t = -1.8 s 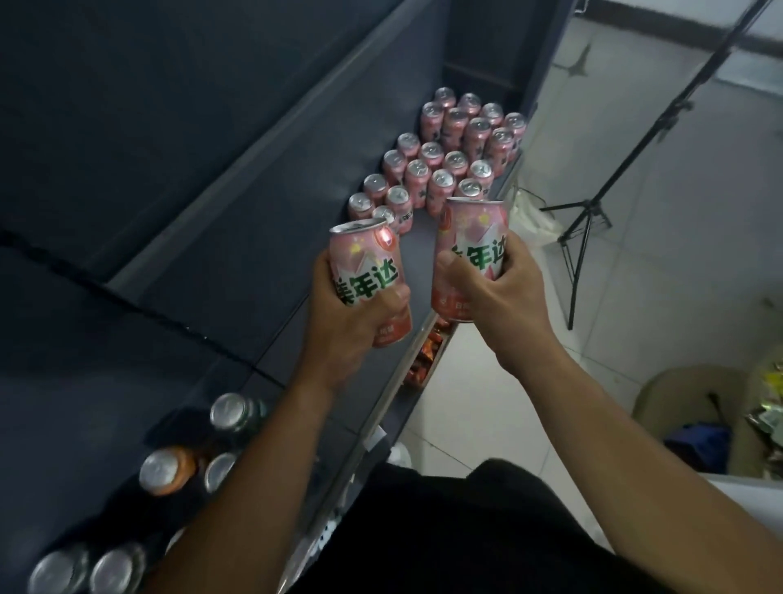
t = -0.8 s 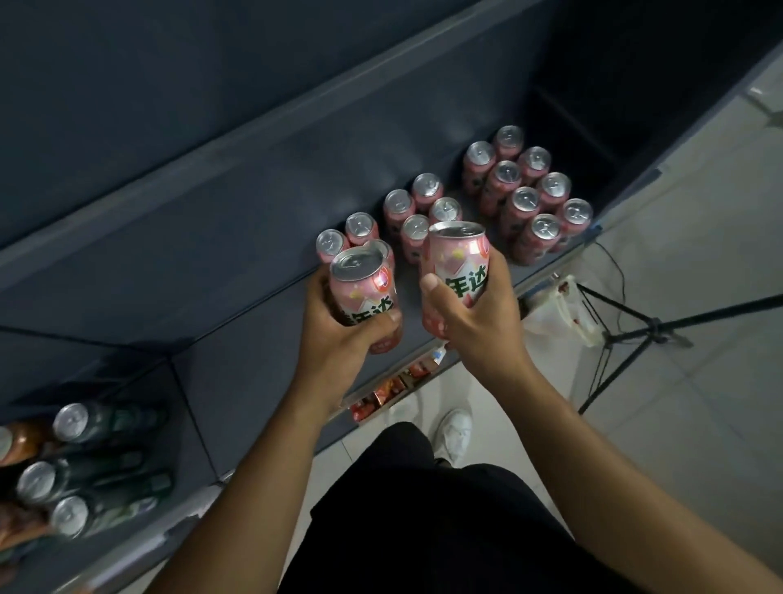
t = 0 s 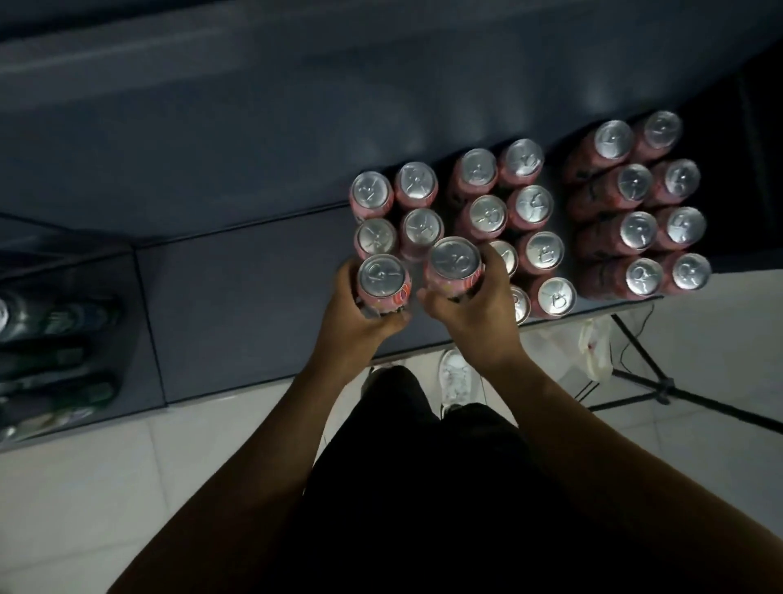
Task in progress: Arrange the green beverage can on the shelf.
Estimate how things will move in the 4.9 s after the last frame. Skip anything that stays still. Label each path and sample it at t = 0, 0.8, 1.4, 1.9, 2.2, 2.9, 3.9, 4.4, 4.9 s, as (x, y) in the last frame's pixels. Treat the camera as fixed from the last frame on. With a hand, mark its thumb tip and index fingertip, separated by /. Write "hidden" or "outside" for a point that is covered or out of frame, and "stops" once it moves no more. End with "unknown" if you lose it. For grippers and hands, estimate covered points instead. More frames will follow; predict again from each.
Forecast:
pink soda can: (453, 268) (431, 274) (425, 272) (425, 272) (425, 272) hidden hidden hidden hidden
left hand: (412, 314)/(374, 264) (417, 299)/(370, 265) (393, 346)/(360, 307) (279, 544)/(219, 526) outside outside outside outside outside
right hand: (420, 294)/(457, 256) (409, 297)/(441, 257) (453, 325)/(457, 271) (337, 503)/(316, 431) outside outside outside outside outside

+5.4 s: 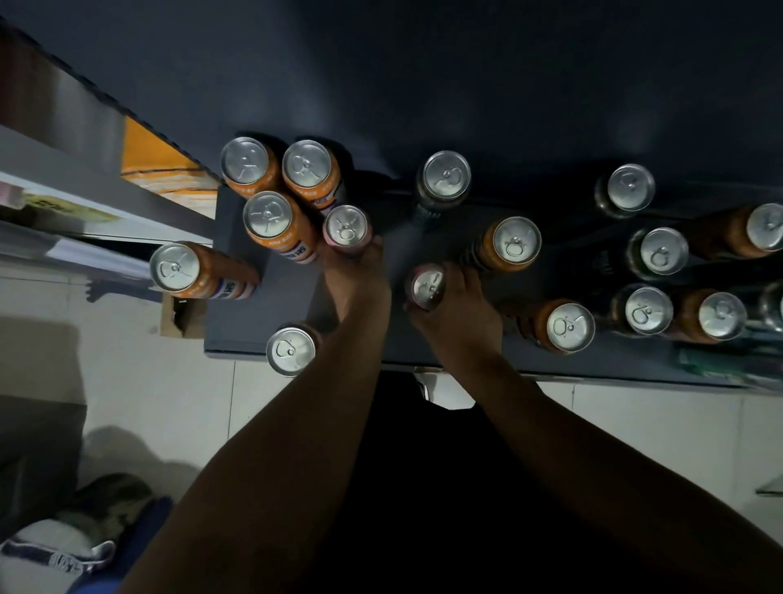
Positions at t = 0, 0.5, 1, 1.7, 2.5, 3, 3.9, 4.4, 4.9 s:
pink soda can: (347, 230) (348, 231) (365, 239) (739, 258) outside outside outside outside outside
pink soda can: (427, 287) (421, 292) (456, 286) outside outside outside outside outside outside
left hand: (376, 238)/(335, 233) (387, 238)/(339, 227) (413, 252)/(369, 223) outside/(755, 178) unknown
right hand: (408, 304)/(445, 264) (403, 328)/(424, 275) (434, 301)/(457, 267) outside unknown

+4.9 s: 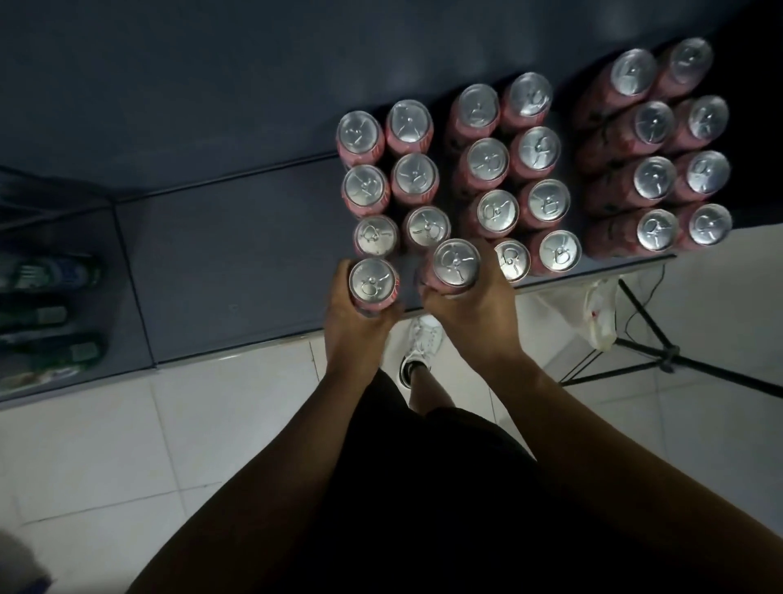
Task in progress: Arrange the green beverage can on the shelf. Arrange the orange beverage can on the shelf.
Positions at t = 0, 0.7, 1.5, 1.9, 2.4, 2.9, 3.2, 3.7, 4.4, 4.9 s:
pink soda can: (451, 267) (431, 277) stops
tall green and silver can: (51, 363) (51, 363) (51, 363) (51, 363) (51, 363) (51, 363) (51, 363) (24, 365) outside outside
tall green and silver can: (51, 272) (51, 272) (51, 272) (51, 272) (51, 272) (51, 272) (51, 272) (51, 272) (26, 283) outside
left hand: (406, 304)/(374, 272) (417, 304)/(370, 266) (291, 326)/(230, 275) (106, 479)/(16, 445) outside outside outside (26, 395)/outside outside outside
right hand: (423, 287)/(454, 251) (405, 300)/(442, 253) (343, 302)/(353, 224) (143, 452)/(129, 361) outside outside outside (6, 312)/(25, 231) outside/(19, 275) outside

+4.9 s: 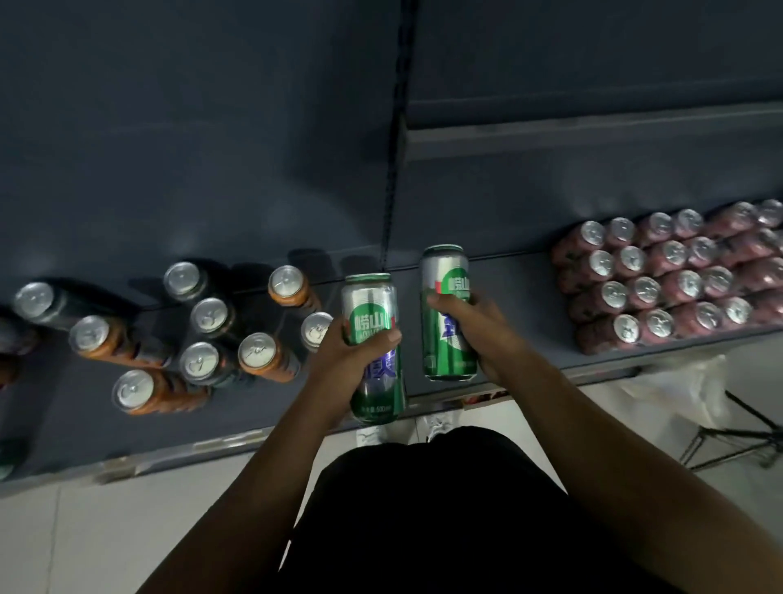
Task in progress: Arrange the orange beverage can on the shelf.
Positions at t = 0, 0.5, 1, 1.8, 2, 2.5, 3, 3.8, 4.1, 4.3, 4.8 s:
tall green and silver can: (373, 347) (458, 308) (513, 252) (511, 240) (504, 243) stops
tall green and silver can: (448, 312) (536, 293) (580, 251) (548, 232) stops
left hand: (397, 336)/(381, 317) (490, 300)/(462, 286) (539, 267)/(505, 235) (528, 262)/(506, 229) (520, 266)/(497, 235) (515, 262)/(481, 228) (472, 284)/(442, 250) (289, 381)/(238, 363) (233, 395)/(182, 376) (239, 396)/(193, 372) (246, 374)/(206, 354)
right hand: (425, 302)/(431, 302) (520, 277)/(531, 273) (564, 251)/(578, 235) (535, 254)/(551, 227) (530, 257)/(548, 229) (550, 249)/(563, 226) (504, 266)/(507, 229) (328, 347)/(323, 290) (312, 359)/(335, 302) (310, 367)/(338, 317) (308, 365)/(318, 341)

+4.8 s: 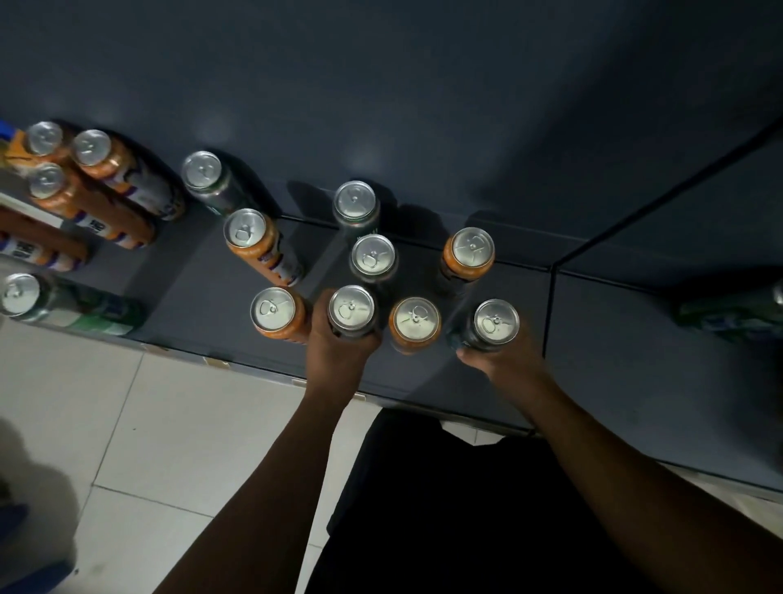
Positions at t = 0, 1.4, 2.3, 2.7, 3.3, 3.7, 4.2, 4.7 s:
tall green and silver can: (352, 314) (696, 288) outside outside (749, 349) stops
tall green and silver can: (491, 327) outside outside outside outside outside outside outside
left hand: (383, 335)/(353, 297) (743, 265)/(718, 229) outside outside outside/(756, 329) outside/(774, 310) (752, 330)/(733, 264) (482, 314)/(455, 250)
right hand: (452, 353)/(469, 329) outside outside outside outside outside outside (525, 302)/(540, 250)

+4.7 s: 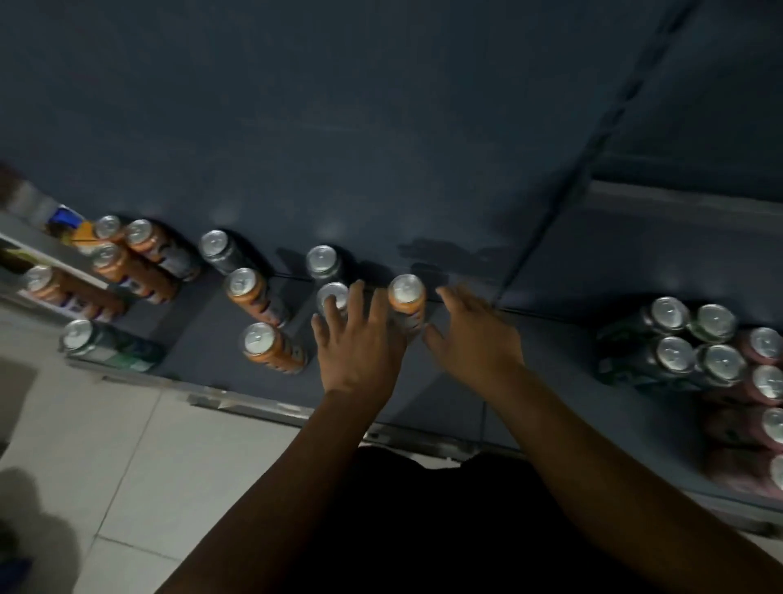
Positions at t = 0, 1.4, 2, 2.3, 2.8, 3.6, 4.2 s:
tall green and silver can: (325, 265) (330, 267) (326, 265) (310, 259) (284, 248) (545, 403) outside
tall green and silver can: (333, 299) (337, 303) (350, 269) (356, 272) (387, 266) (710, 468) outside
left hand: (399, 330)/(378, 286) (327, 299)/(324, 269) (346, 283)/(330, 263) (321, 257)/(313, 249) (284, 210)/(304, 223) (609, 417)/(579, 372) outside
right hand: (424, 319)/(439, 284) (331, 333)/(339, 293) (335, 275)/(373, 255) (379, 226)/(346, 247) (404, 212)/(370, 244) (737, 434)/(714, 424) outside

